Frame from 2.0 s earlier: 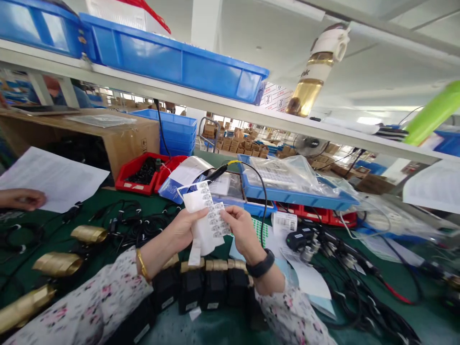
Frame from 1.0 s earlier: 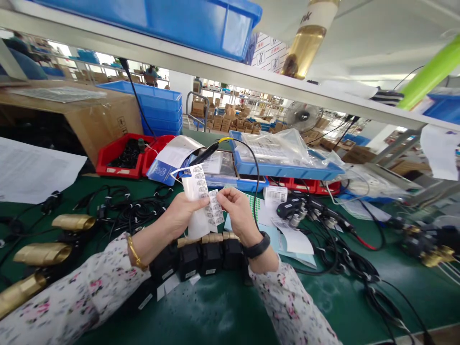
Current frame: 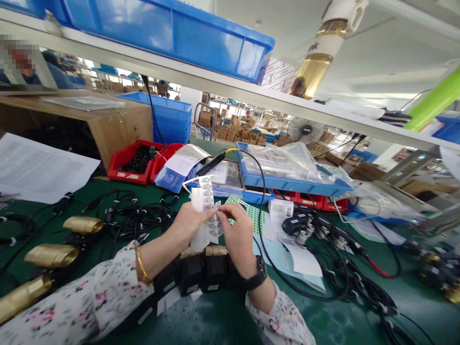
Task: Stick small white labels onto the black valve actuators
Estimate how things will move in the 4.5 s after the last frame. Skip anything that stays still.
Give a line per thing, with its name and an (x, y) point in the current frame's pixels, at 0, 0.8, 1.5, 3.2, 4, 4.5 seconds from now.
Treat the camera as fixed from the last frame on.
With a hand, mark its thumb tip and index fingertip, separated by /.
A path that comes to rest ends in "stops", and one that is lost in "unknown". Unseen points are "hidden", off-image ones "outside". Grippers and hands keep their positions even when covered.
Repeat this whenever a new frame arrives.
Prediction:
white label backing sheet: (205, 214) (202, 212) (199, 214) (187, 226) (199, 223) (198, 223)
left hand: (220, 211)/(216, 206) (217, 212)/(215, 206) (213, 213)/(212, 209) (201, 220)/(202, 214) (216, 214)/(213, 218) (214, 211)/(213, 212)
right hand: (221, 213)/(218, 212) (218, 215)/(212, 215) (215, 216)/(208, 217) (206, 223)/(211, 221) (219, 218)/(217, 217) (219, 212)/(221, 217)

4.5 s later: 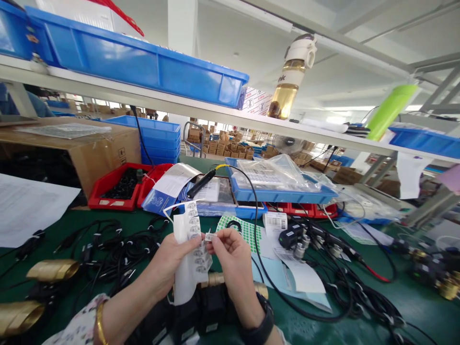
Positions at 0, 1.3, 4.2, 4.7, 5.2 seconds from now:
white label backing sheet: (190, 252) (188, 253) hidden hidden (175, 249)
small white barcode label: (208, 237) (171, 257) hidden hidden (170, 279)
left hand: (206, 236)/(205, 236) (199, 233)/(199, 228) unknown

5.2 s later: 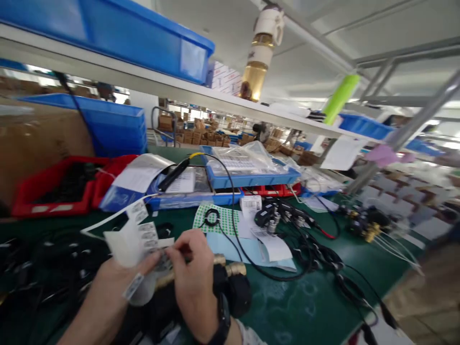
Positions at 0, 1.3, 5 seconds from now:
white label backing sheet: (138, 251) (141, 250) (161, 251)
small white barcode label: (133, 287) (111, 290) (55, 343)
left hand: (161, 250)/(156, 248) (148, 251)/(151, 240) (123, 267)/(127, 285)
right hand: (174, 254)/(174, 255) (156, 252)/(169, 231) (160, 247)/(170, 260)

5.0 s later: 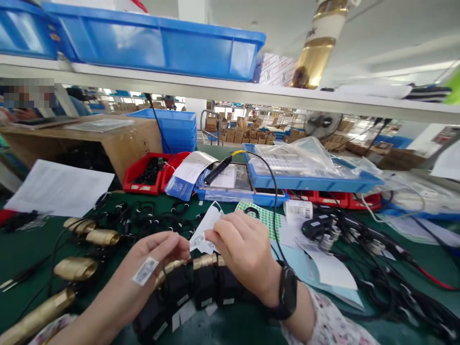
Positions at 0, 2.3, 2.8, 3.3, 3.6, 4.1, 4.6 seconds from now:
small white barcode label: (145, 271) hidden hidden (245, 242) (240, 241) stops
small white printed label: hidden hidden hidden (329, 298) (257, 257) (251, 257) (251, 265)
black actuator with brass valve: hidden hidden hidden (256, 253) (251, 250) stops

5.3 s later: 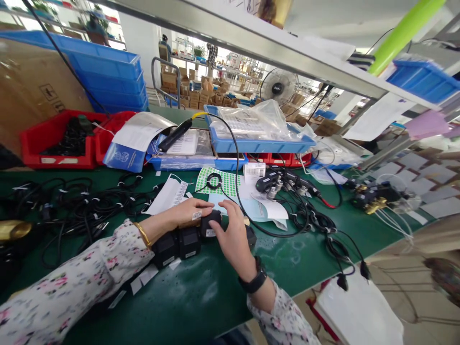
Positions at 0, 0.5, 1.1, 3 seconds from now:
small white barcode label: (196, 215) (232, 223) (298, 249) hidden
small white printed label: (211, 233) hidden hidden (210, 250)
black actuator with brass valve: (211, 224) hidden hidden (208, 250)
left hand: (216, 209)/(217, 207) (237, 194)/(247, 179) (253, 223)/(256, 216) unknown
right hand: (215, 220)/(218, 208) (246, 222)/(245, 225) (308, 250)/(306, 242) (221, 344)/(197, 333)

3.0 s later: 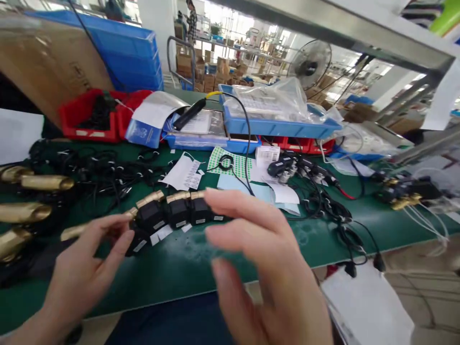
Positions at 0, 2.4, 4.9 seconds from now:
right hand: (223, 272)/(204, 257) (171, 281)/(170, 282) unknown

